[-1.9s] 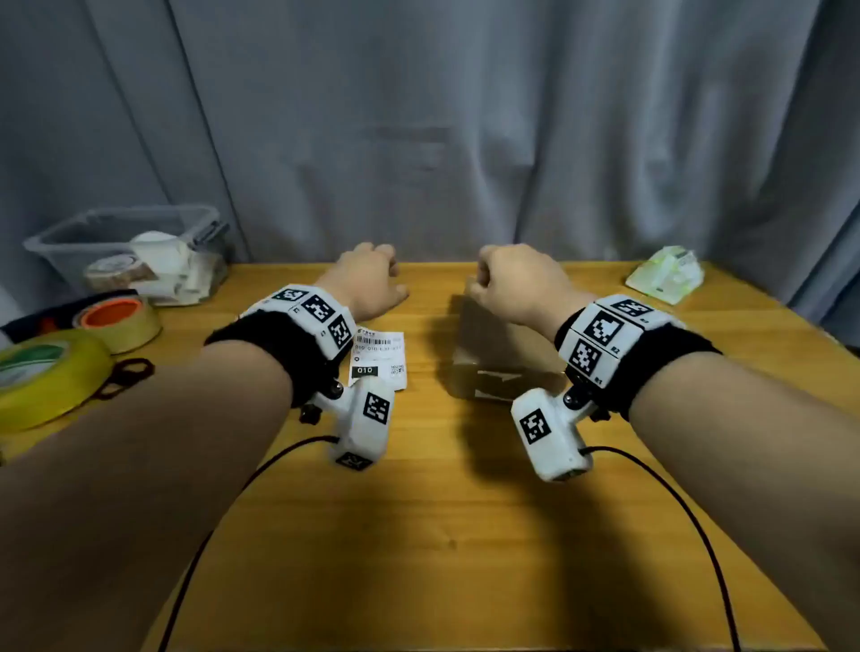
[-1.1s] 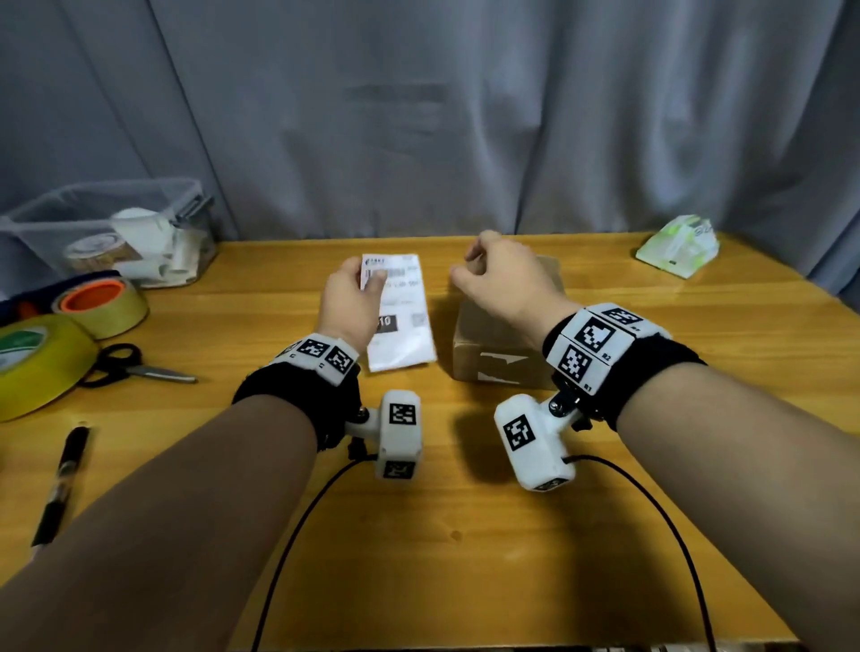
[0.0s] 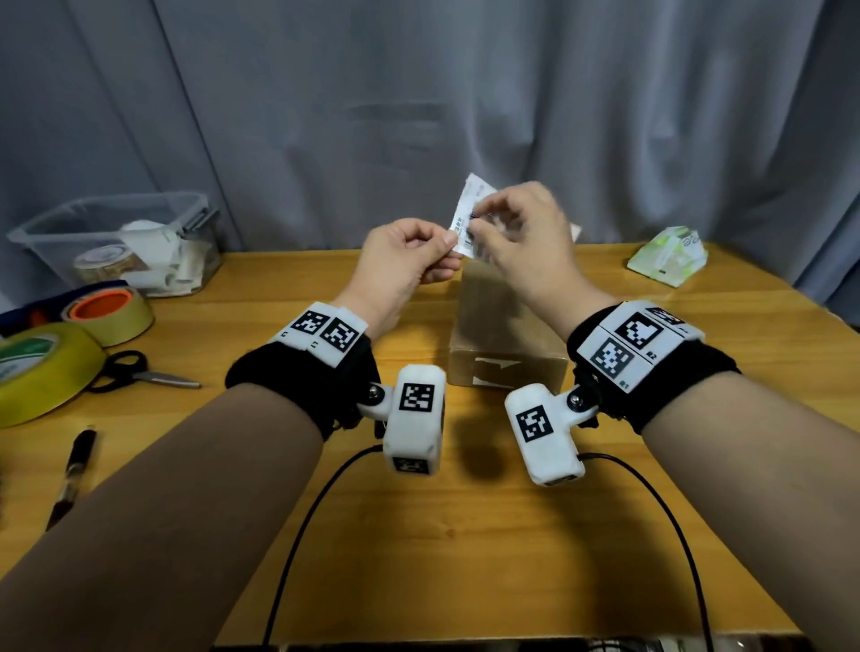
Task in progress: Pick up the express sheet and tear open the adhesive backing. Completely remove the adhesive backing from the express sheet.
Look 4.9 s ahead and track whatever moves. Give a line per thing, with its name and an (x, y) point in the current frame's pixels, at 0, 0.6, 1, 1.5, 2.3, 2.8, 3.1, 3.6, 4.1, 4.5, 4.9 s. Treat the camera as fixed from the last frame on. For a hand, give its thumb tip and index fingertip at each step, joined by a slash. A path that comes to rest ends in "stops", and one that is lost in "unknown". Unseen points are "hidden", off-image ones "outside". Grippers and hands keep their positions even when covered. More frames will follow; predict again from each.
white printed express sheet: (469, 212) (477, 266) (477, 268) (478, 270) (475, 266) (455, 222) (460, 229) (461, 232) (453, 217) (457, 231) (463, 239)
left hand: (453, 236)/(453, 241) (463, 223)/(473, 223) (467, 228)/(475, 229) (471, 228)/(476, 228) (463, 229)/(470, 236) (459, 230)/(460, 242) (454, 231)/(465, 246) (457, 219)/(460, 229) (462, 233)/(459, 236) (455, 225)/(453, 233) (455, 228)/(449, 233)
right hand: (473, 221)/(474, 210) (479, 223)/(465, 216) (478, 226)/(465, 218) (481, 224)/(463, 222) (466, 224)/(458, 224) (477, 216)/(473, 225) (480, 222)/(474, 233) (484, 215)/(477, 226) (464, 224)/(459, 230) (463, 226)/(456, 227) (471, 229)/(462, 233)

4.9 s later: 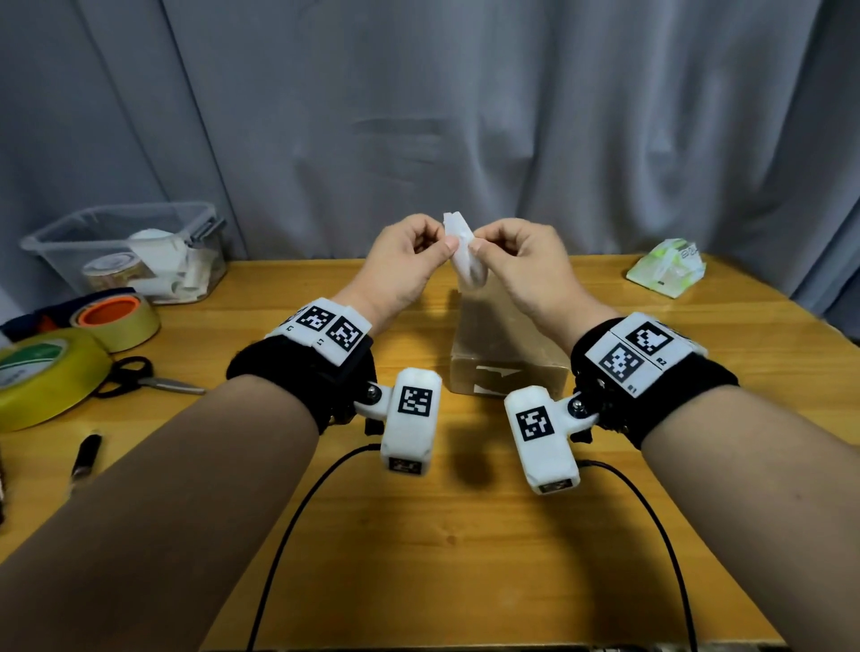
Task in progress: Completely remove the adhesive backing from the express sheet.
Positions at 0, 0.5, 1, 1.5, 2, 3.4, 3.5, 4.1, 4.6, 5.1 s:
white printed express sheet: (465, 250) (471, 253) (469, 253) (471, 249) (463, 237) (466, 262) (466, 264) (465, 268) (482, 250) (475, 254)
white backing paper: hidden hidden hidden (445, 246) (443, 240) (428, 267) (427, 270) (419, 278) (436, 282) (462, 278)
left hand: (457, 240)/(452, 244) (466, 229)/(470, 244) (443, 224)/(447, 240) (421, 223)/(440, 239) (457, 245)/(453, 245) (415, 274)/(404, 250) (408, 278)/(401, 253) (391, 287)/(384, 263) (426, 304)/(424, 260) (464, 254)/(429, 228)
right hand: (473, 240)/(464, 244) (472, 229)/(471, 235) (482, 225)/(487, 238) (494, 223)/(495, 236) (479, 227)/(463, 261) (479, 256)/(483, 270) (480, 257)/(483, 272) (488, 254)/(492, 268) (516, 228)/(504, 227) (494, 241)/(486, 245)

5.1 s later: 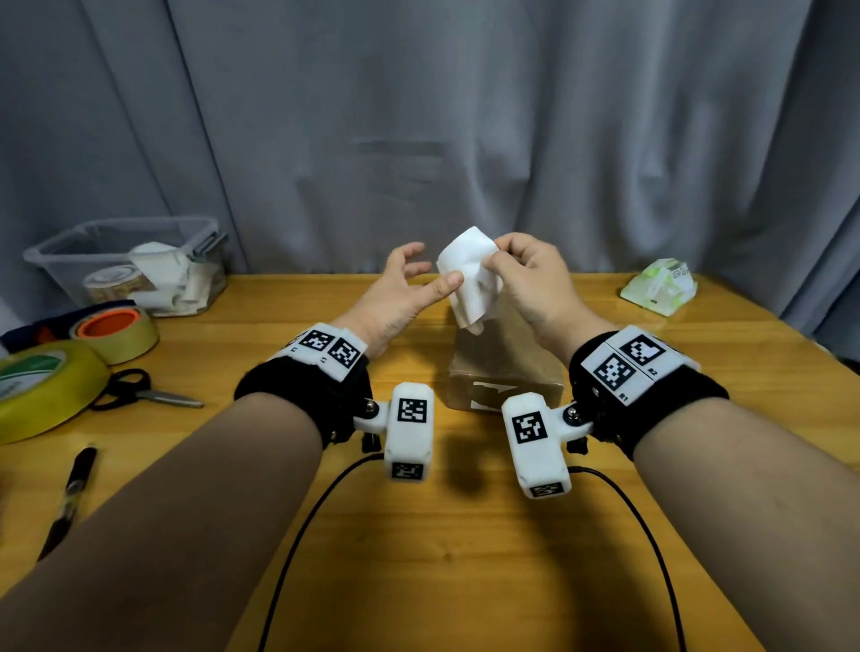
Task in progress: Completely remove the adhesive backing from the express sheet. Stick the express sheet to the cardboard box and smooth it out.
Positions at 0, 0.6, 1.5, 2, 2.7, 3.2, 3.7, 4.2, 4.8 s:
white printed express sheet: (473, 273) (488, 282) (485, 267) (480, 256) (455, 281) (463, 280) (471, 286) (549, 273) (512, 293)
white backing paper: (460, 296) (473, 312) (451, 283) (435, 280) (408, 295) (400, 299) (399, 303) (341, 324) (395, 336)
left hand: (462, 273)/(428, 246) (482, 305)/(475, 258) (442, 267)/(442, 267) (457, 272)/(456, 257) (419, 286)/(410, 305) (402, 298)/(396, 310) (380, 303)/(381, 312) (334, 320)/(328, 321) (396, 345)/(389, 336)
right hand: (491, 260)/(484, 265) (510, 260)/(510, 261) (510, 250)/(508, 250) (505, 239)/(499, 239) (475, 266)/(482, 283) (492, 262)/(495, 281) (508, 270)/(510, 285) (559, 265)/(562, 278) (517, 283)/(521, 295)

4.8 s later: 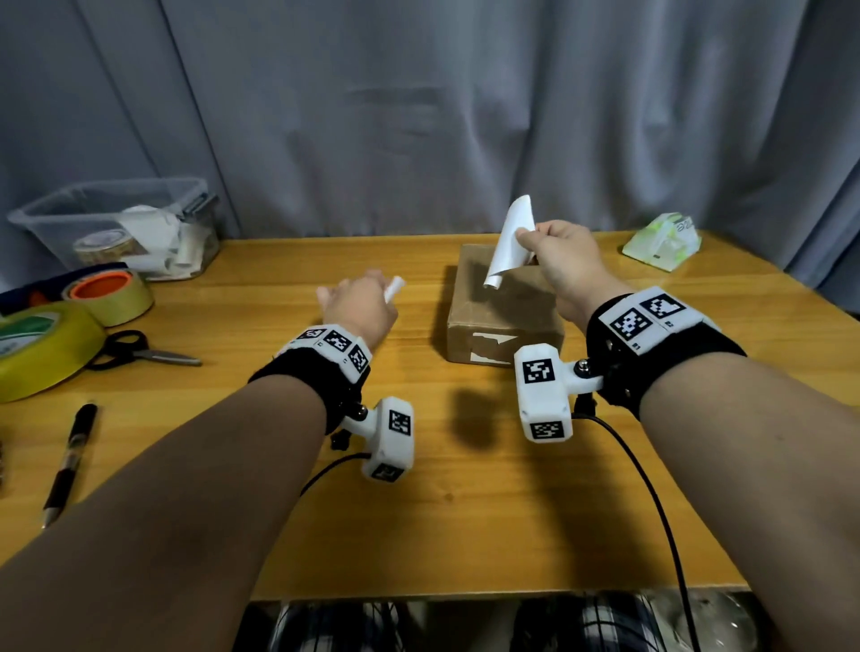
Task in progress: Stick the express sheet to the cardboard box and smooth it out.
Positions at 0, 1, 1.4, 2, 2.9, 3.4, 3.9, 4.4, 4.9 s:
white printed express sheet: (512, 239) (499, 239) (483, 243) (498, 263) (495, 294) (503, 290) (495, 290) stops
white backing paper: (392, 288) (410, 316) (420, 331) stops
brown cardboard box: (503, 305) (503, 305) (503, 305) (503, 305) (494, 332) stops
left hand: (394, 299)/(386, 290) (483, 244)/(478, 238) (458, 239)/(441, 234) (468, 266)/(454, 233) (470, 291)/(468, 283) (479, 292)/(469, 277) (477, 290)/(479, 275) (461, 301)/(475, 286) (458, 292)/(472, 283)
right hand: (517, 228)/(521, 241) (503, 208)/(500, 246) (483, 270)/(494, 269) (505, 267)/(502, 262) (504, 313)/(497, 284) (518, 303)/(507, 273) (507, 309)/(498, 283) (507, 297)/(498, 286) (511, 298)/(504, 292)

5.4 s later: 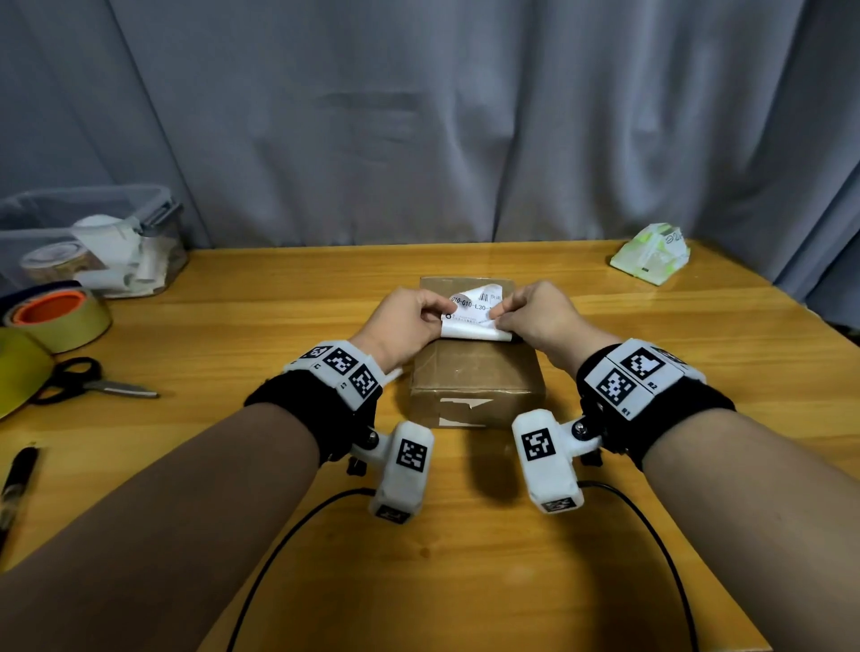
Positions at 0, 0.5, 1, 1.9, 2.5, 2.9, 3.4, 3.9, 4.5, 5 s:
white printed express sheet: (474, 315) (470, 318) (476, 322) (475, 321) (473, 334) (475, 326) (472, 320) (484, 335) (473, 339) (470, 327)
left hand: (438, 323)/(454, 308) (452, 324)/(461, 315) (456, 330)/(474, 315) (491, 367)/(497, 334) (483, 420)/(493, 379) (509, 432)/(496, 331) (517, 375)/(517, 345) (496, 375)/(460, 367) (481, 396)/(460, 383) (442, 356)/(435, 338)
right hand: (499, 317)/(488, 315) (485, 298)/(520, 336) (483, 321)/(486, 342) (515, 309)/(493, 317) (518, 339)/(495, 342) (526, 310)/(507, 314) (527, 319)/(509, 321) (510, 326)/(496, 336) (505, 316)/(493, 326) (463, 353)/(459, 354)

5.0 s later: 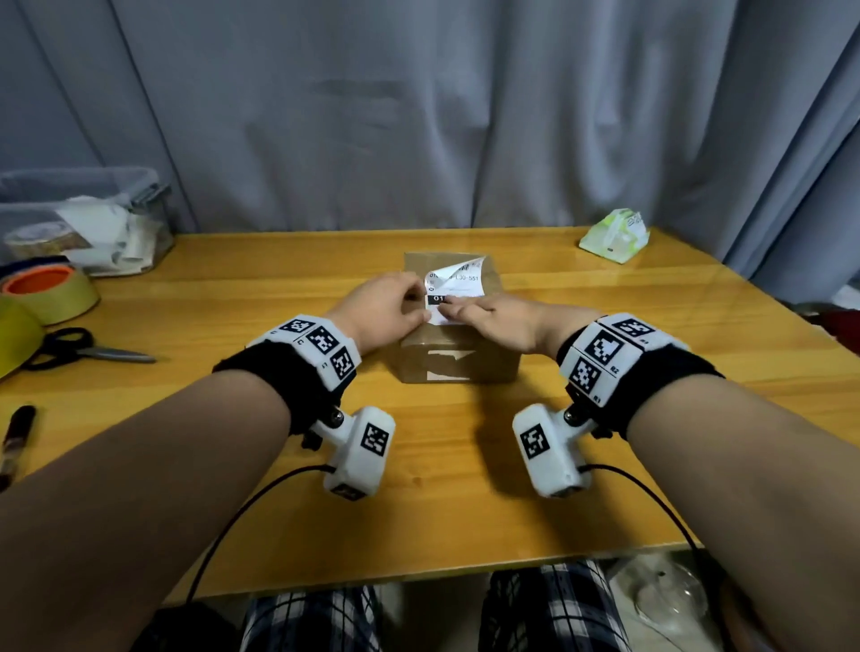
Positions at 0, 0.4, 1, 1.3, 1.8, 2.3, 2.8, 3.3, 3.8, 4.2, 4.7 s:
left hand: (429, 314)/(422, 301) (440, 310)/(427, 299) (421, 315)/(429, 298) (415, 301)/(411, 285) (414, 279)/(408, 258) (412, 279)/(410, 259) (458, 294)/(434, 260) (417, 279)/(420, 260) (443, 270)/(447, 250) (434, 273)/(426, 257) (433, 273)/(427, 259)
right hand: (449, 308)/(444, 315) (452, 306)/(447, 299) (435, 315)/(447, 295) (431, 312)/(436, 296) (427, 285)/(432, 282) (427, 270)/(420, 261) (467, 275)/(472, 264) (445, 283)/(436, 271) (452, 279)/(454, 259) (482, 271)/(483, 250) (461, 278)/(467, 262)

